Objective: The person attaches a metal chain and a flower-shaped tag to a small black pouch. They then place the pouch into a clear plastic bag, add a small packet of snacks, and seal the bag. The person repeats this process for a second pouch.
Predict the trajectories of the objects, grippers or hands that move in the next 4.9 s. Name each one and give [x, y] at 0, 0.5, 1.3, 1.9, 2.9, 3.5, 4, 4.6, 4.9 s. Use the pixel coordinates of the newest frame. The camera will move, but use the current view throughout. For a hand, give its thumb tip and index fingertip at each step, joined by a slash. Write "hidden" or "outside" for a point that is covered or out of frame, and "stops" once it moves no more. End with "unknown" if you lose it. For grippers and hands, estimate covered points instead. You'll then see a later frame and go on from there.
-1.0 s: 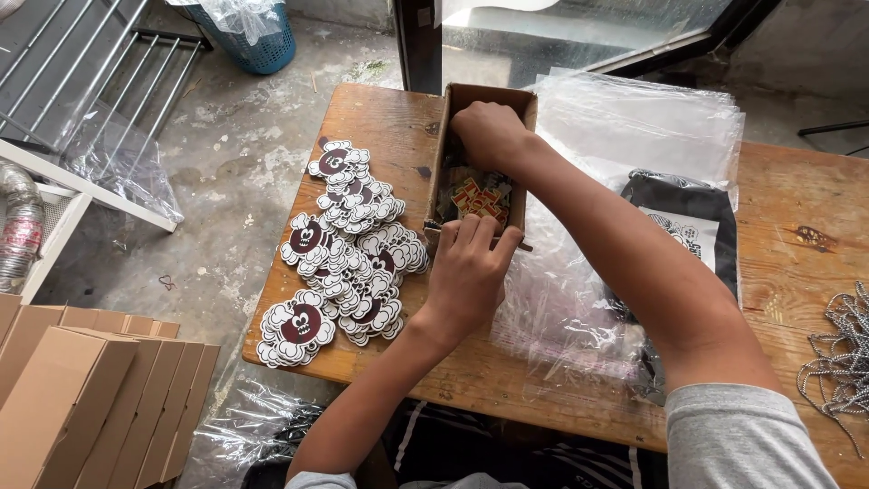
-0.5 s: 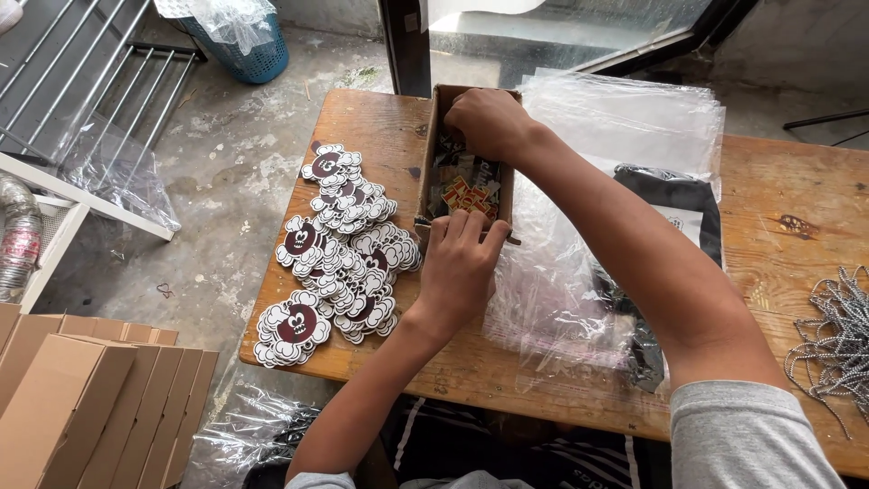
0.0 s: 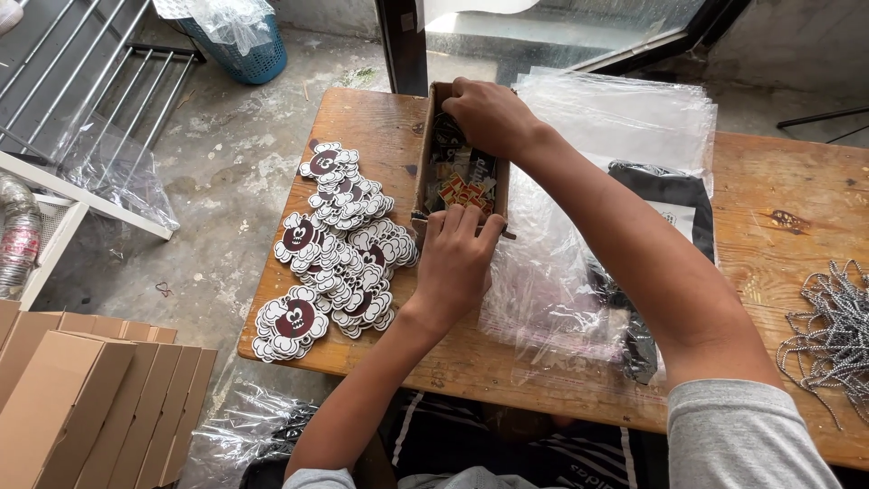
black pouch in clear plastic bag: [660, 231] [660, 231] [660, 231] [660, 231] [676, 242] [681, 249] [681, 249] [679, 242] [670, 242]
long black sticker with white lettering: hidden [466, 124] [462, 120] [691, 248] [676, 227] [684, 224] [684, 224] [683, 232] [673, 229]
left hand: [464, 257]/[493, 228] [465, 258]/[493, 228] [463, 258]/[492, 227] [602, 365]/[612, 313] [653, 326]/[667, 334] [563, 350]/[618, 318] [522, 339]/[580, 319] [538, 306]/[559, 301] [553, 250]/[558, 277]
right hand: [453, 117]/[462, 121] [473, 98]/[474, 108] [482, 92]/[446, 85] [744, 229]/[738, 222] [615, 294]/[674, 244] [631, 385]/[684, 333] [749, 388]/[754, 358] [744, 336]/[713, 319] [746, 276]/[727, 299]

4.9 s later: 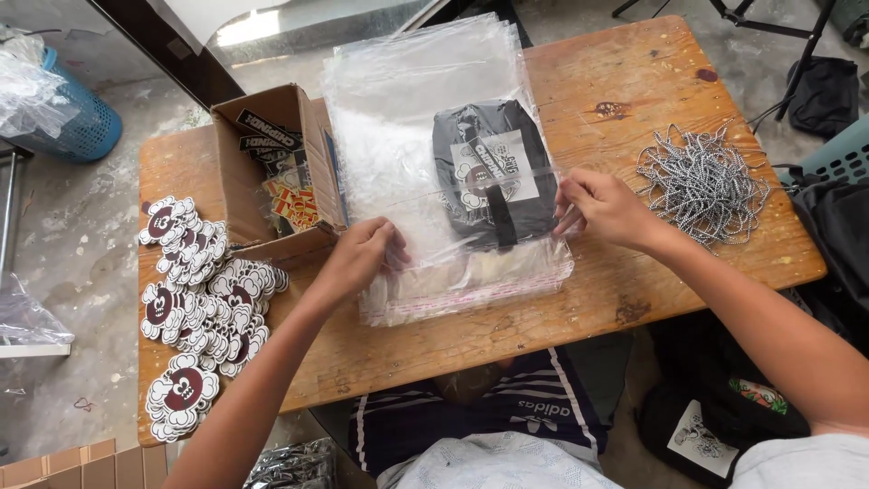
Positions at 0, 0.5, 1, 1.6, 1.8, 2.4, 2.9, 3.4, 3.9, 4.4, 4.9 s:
black pouch in clear plastic bag: [494, 174] [494, 173] [488, 167] [512, 144] [407, 296] outside outside outside outside outside outside
left hand: [389, 224]/[406, 247] [442, 256]/[459, 219] [471, 233]/[489, 190] [367, 227]/[304, 177] [304, 328]/[304, 319] outside outside outside outside outside outside
right hand: [563, 180]/[559, 206] [558, 175]/[557, 195] [514, 220]/[514, 176] [576, 154]/[597, 147] [495, 275]/[479, 239] outside outside outside outside/[269, 465] outside/[194, 481] [186, 436]/[234, 425]

